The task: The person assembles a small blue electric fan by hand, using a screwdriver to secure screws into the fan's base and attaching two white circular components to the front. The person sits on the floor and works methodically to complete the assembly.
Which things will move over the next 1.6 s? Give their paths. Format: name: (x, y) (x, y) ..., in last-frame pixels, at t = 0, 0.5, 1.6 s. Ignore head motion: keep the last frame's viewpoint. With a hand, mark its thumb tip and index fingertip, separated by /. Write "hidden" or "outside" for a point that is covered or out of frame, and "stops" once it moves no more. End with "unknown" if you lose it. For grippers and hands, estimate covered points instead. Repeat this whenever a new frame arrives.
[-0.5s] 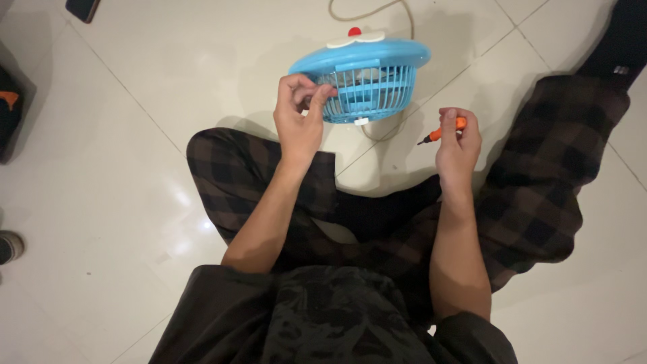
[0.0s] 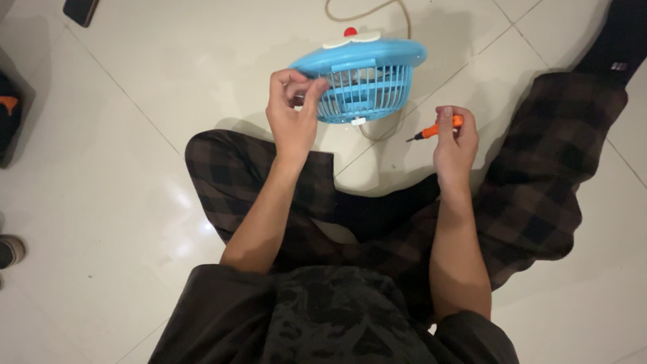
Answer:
left hand: (321, 82)/(304, 79) (321, 84)/(306, 78) (321, 101)/(309, 97)
right hand: (448, 109)/(443, 109) (448, 110)/(443, 111) (434, 112)/(436, 115)

